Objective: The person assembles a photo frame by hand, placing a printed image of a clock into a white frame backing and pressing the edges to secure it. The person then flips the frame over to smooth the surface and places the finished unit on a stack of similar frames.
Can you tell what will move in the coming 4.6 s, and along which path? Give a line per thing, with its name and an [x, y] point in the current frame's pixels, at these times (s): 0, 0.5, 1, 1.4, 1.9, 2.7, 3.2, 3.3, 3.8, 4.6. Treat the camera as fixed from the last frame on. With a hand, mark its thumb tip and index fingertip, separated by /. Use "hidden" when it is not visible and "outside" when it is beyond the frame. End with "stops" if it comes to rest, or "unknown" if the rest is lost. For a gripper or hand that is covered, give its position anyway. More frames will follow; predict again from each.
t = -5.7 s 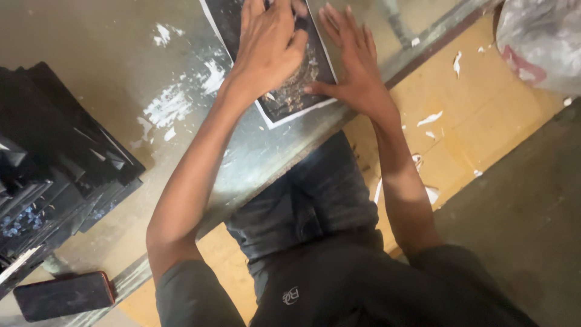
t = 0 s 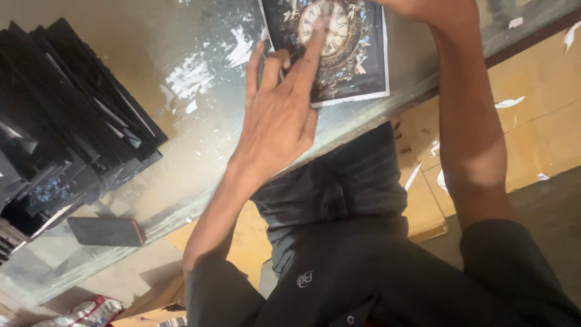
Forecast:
clock print on backing board: [322, 20] [318, 17] [323, 8] [323, 8] outside [312, 2] stops
left hand: [306, 110]/[312, 25] [303, 109]/[298, 29] [300, 120]/[275, 44] [355, 176]/[361, 113] [348, 139]/[323, 88] [332, 128]/[317, 86] [334, 128]/[320, 91] [335, 131]/[319, 93] [335, 134]/[311, 86] [337, 137]/[312, 87]

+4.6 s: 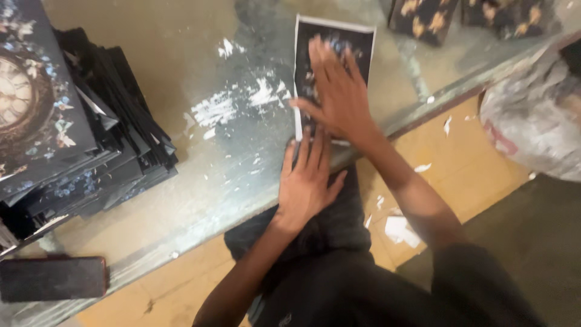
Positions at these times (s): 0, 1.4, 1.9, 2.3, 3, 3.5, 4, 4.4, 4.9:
clock print on backing board: [330, 82] [320, 73] [320, 75] [308, 85] [319, 124] [316, 116] [310, 124] stops
left hand: [342, 174]/[325, 136] [348, 176]/[330, 136] [351, 176]/[331, 138] [318, 94]/[307, 76] [268, 139]/[256, 132] [295, 159]/[288, 131] [293, 161]/[285, 133] stops
right hand: [291, 107]/[314, 48] [325, 126]/[349, 80] [316, 132]/[340, 79] [329, 127]/[321, 89] [295, 162]/[307, 117] [310, 136]/[316, 95] [321, 132]/[331, 95] [319, 151]/[329, 110] [309, 143]/[323, 102]

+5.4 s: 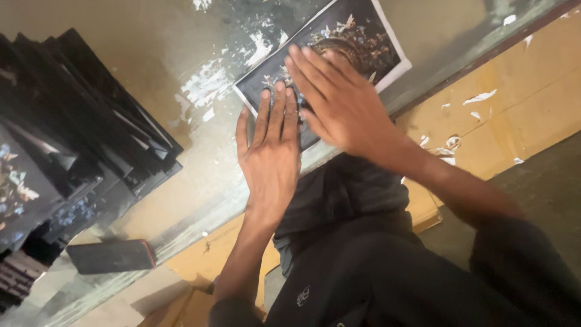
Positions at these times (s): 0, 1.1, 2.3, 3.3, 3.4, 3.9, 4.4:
clock print on backing board: [321, 73] [319, 75] [318, 88] [301, 111] [297, 92] [298, 90] [298, 99]
left hand: [289, 130]/[287, 95] [297, 124]/[286, 91] [444, 173]/[452, 137] [260, 115]/[270, 79] [251, 98]/[257, 56] [250, 98]/[251, 61] [265, 81]/[240, 60]
right hand: [304, 114]/[294, 64] [365, 62]/[391, 4] [528, 129]/[564, 99] [324, 78]/[314, 57] [317, 53]/[306, 36] [306, 91]/[306, 31] [291, 130]/[299, 35]

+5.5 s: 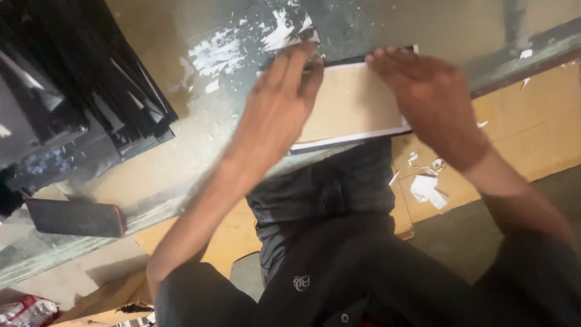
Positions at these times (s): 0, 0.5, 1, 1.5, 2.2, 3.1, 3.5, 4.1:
clock print on backing board: [347, 102] [345, 107] [330, 102] [324, 109] [330, 66] [323, 84] [323, 92] [318, 90]
left hand: [296, 98]/[312, 65] [290, 117]/[305, 87] [252, 136]/[243, 105] [294, 96]/[282, 108] [296, 44]/[313, 38] [284, 32]/[292, 11] [293, 74]/[306, 32] outside
right hand: [388, 76]/[374, 60] [362, 118]/[397, 53] [325, 134]/[358, 65] [312, 135]/[400, 51] outside/[383, 7] [354, 31]/[353, 10] [332, 46]/[338, 26] [319, 83]/[319, 51]

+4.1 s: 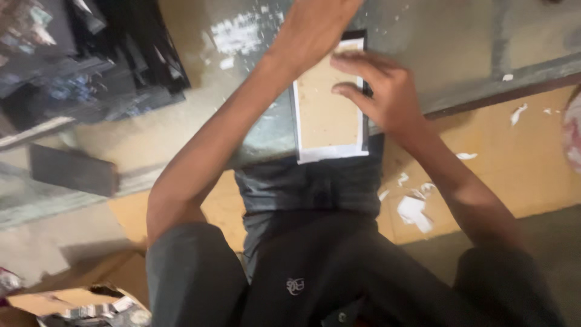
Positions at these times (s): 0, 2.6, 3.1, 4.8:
clock print on backing board: [330, 100] hidden [342, 74] [322, 86]
right hand: [335, 91]/[340, 61] [359, 62]/[369, 49] [417, 68]/[421, 16] [328, 88]/[323, 68]

